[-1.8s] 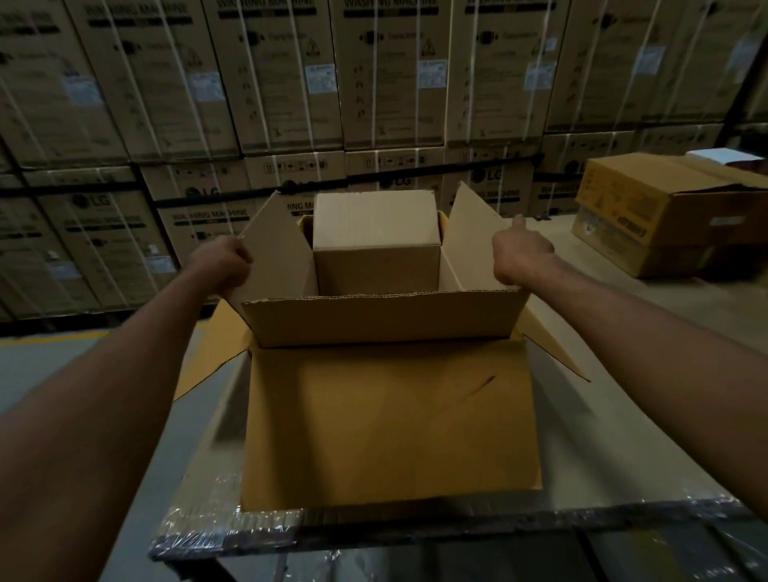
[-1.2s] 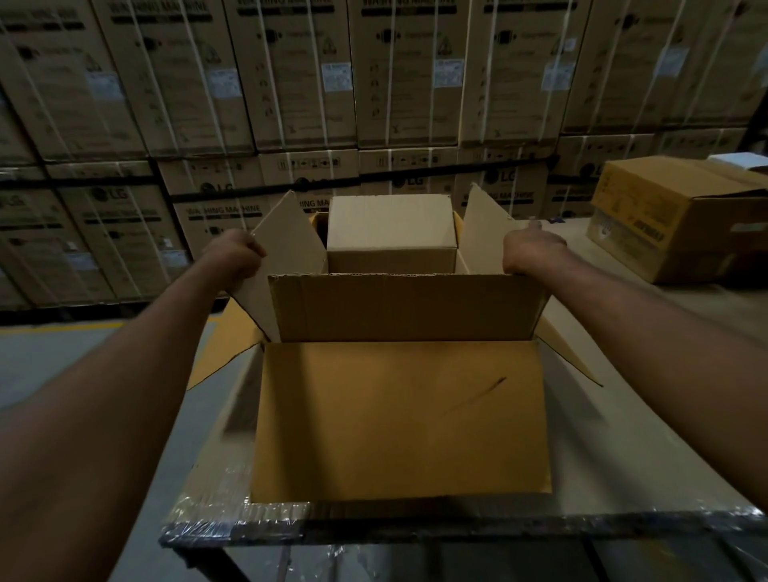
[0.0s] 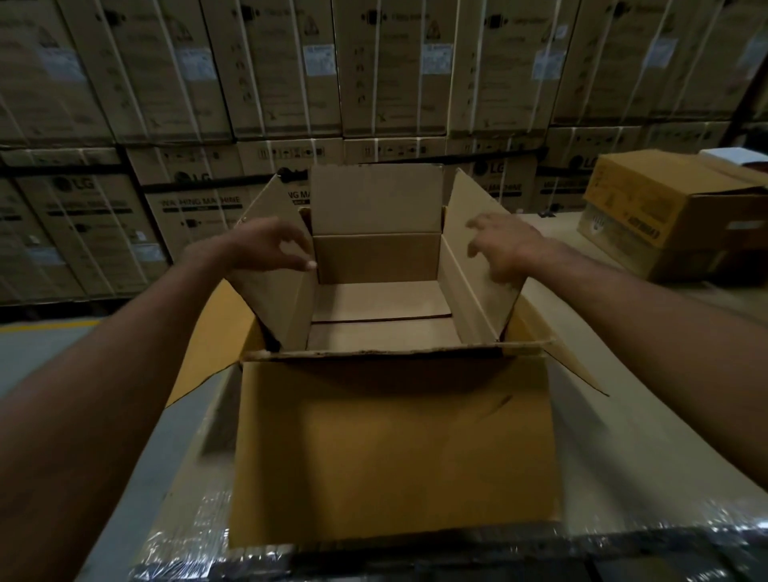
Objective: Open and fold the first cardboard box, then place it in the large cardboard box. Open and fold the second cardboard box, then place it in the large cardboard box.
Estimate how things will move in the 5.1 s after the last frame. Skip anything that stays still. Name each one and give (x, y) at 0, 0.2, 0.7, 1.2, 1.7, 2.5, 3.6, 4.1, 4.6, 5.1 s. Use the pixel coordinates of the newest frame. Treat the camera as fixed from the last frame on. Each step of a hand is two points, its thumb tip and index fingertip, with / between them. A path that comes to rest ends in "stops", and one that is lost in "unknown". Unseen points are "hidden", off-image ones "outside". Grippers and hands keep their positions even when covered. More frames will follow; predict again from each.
orange cardboard box with printed tape: (682, 196) (682, 196) (682, 196) (682, 196) (682, 196) (682, 196) (682, 196) (689, 205) (664, 216) (670, 178)
left hand: (317, 271)/(314, 254) (322, 321)/(318, 296) (366, 313)/(360, 285) (500, 274)/(484, 242) (590, 283)/(573, 240) (760, 298)/(756, 272) outside outside/(734, 163) (704, 183)/(668, 191) (725, 160)/(687, 155)
right hand: (487, 282)/(469, 256) (471, 330)/(466, 302) (463, 287)/(460, 275) (539, 266)/(533, 253) (657, 305)/(635, 285) outside outside outside outside outside

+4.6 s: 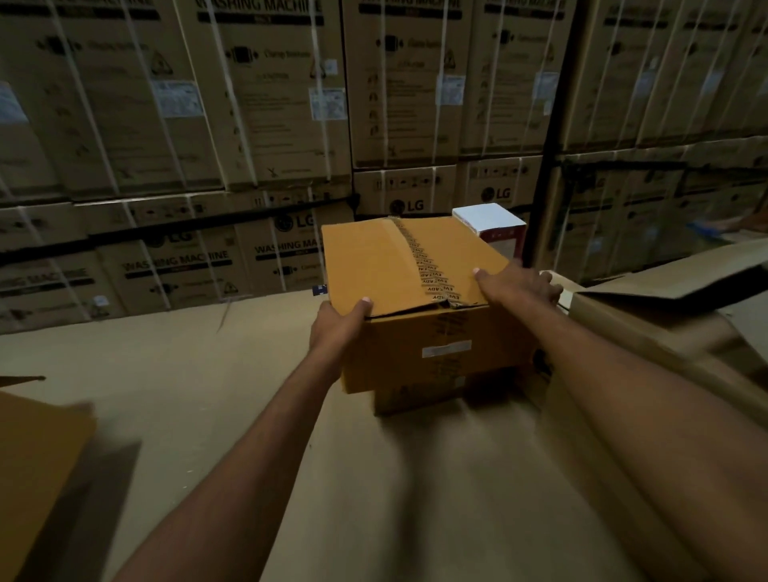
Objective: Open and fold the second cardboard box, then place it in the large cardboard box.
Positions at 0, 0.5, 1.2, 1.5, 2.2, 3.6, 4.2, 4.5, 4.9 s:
orange cardboard box with printed tape: (422, 298) (381, 264) (251, 326) (103, 340) hidden outside outside outside outside
left hand: (365, 295)/(340, 302) (261, 310)/(231, 289) outside unknown
right hand: (476, 270)/(510, 270) (452, 250)/(516, 235) (301, 530)/(431, 374) unknown

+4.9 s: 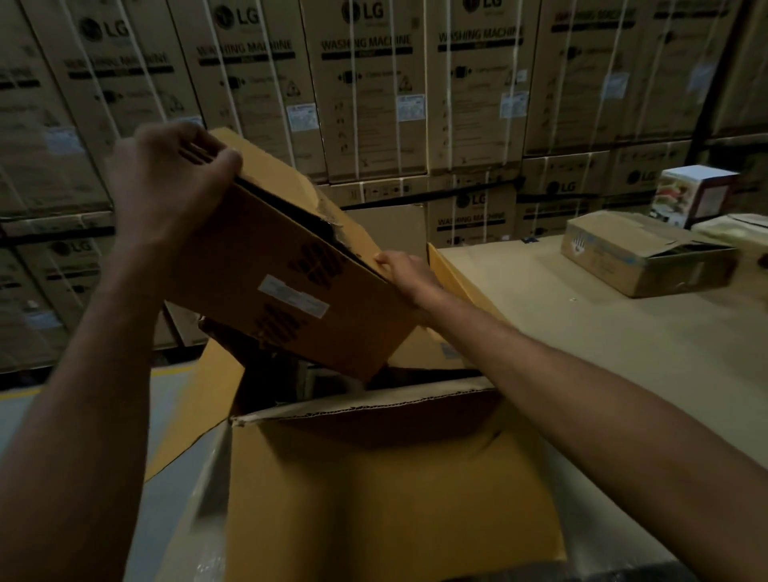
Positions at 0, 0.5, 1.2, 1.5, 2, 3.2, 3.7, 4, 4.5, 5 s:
orange cardboard box with printed tape: (294, 262) (308, 277) (282, 270) (279, 276) (287, 274) (378, 294) (366, 327) (366, 333) (372, 330) (367, 325)
left hand: (234, 144)/(218, 141) (306, 146)/(282, 139) (308, 125)/(288, 122) (325, 154)/(310, 156) (310, 152)/(305, 133) (305, 275)/(310, 270) (317, 387)/(327, 356) (319, 385)/(330, 357) (367, 364)/(377, 338) (365, 315)/(363, 308)
right hand: (374, 251)/(378, 275) (396, 273)/(392, 291) (367, 287)/(361, 308) (351, 304)/(344, 332) (368, 296)/(352, 311) (435, 267)/(447, 275) (418, 357)/(435, 334) (422, 365)/(429, 340) (391, 341)/(381, 326) (357, 290)/(352, 292)

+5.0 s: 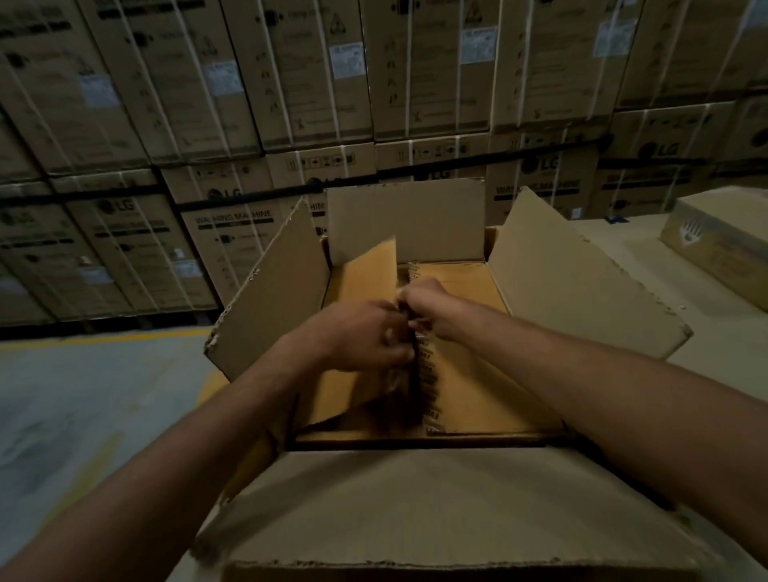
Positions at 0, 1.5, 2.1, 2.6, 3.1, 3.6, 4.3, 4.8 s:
orange cardboard box with printed tape: (414, 354) (411, 358) (424, 352) (425, 348) (417, 367) (420, 362) (413, 339) (416, 338)
left hand: (414, 352)/(410, 335) (505, 325)/(510, 295) (494, 385)/(508, 329) (403, 321)/(395, 333) (390, 465)/(388, 447) (405, 378)/(390, 371) (378, 279)/(371, 231) (346, 278)/(343, 264)
right hand: (403, 299)/(396, 302) (488, 279)/(480, 280) (537, 313)/(538, 302) (463, 301)/(477, 318) unknown

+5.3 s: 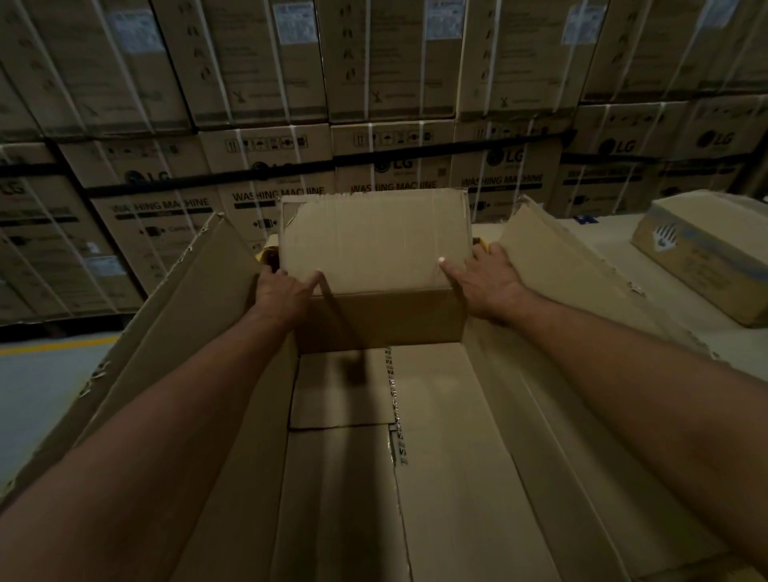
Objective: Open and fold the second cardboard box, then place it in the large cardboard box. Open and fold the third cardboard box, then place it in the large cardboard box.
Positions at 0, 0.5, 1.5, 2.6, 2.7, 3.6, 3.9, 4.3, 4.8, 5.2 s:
orange cardboard box with printed tape: (390, 390) (391, 388) (382, 354) (335, 289) stops
small brown cardboard box with torn top: (708, 250) (708, 250) (708, 250) (708, 250) (708, 250) (708, 250) (708, 250) (722, 258) (690, 267) (684, 279)
left hand: (301, 306)/(318, 265) (317, 330)/(324, 278) (554, 485)/(540, 408) unknown
right hand: (455, 295)/(444, 253) (458, 315)/(451, 293) (598, 408)/(578, 360) outside outside outside outside outside outside outside

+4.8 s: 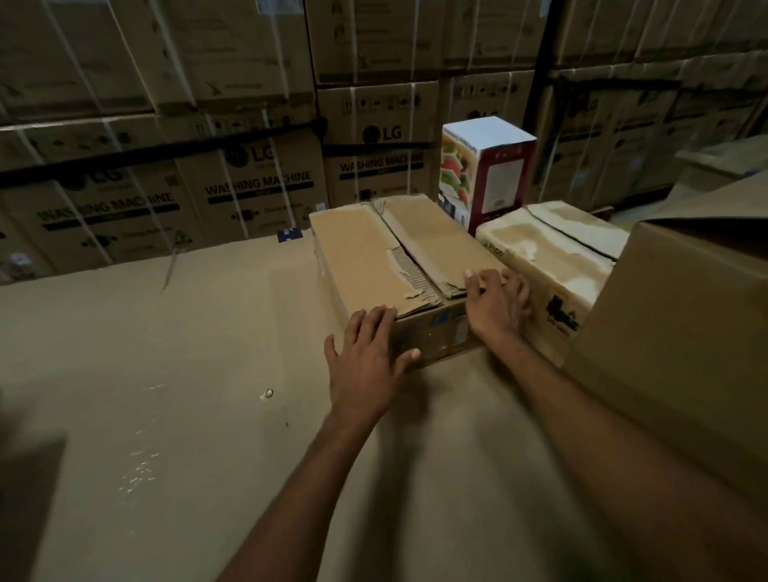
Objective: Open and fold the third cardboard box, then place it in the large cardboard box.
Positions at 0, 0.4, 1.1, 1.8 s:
small brown cardboard box with torn top: (408, 276) (396, 293) (364, 346) (295, 432)
left hand: (415, 343)/(389, 305) (345, 339)/(347, 341) (276, 417)/(237, 421) outside
right hand: (469, 274)/(480, 277) (436, 306)/(478, 285) (398, 399)/(456, 362) outside

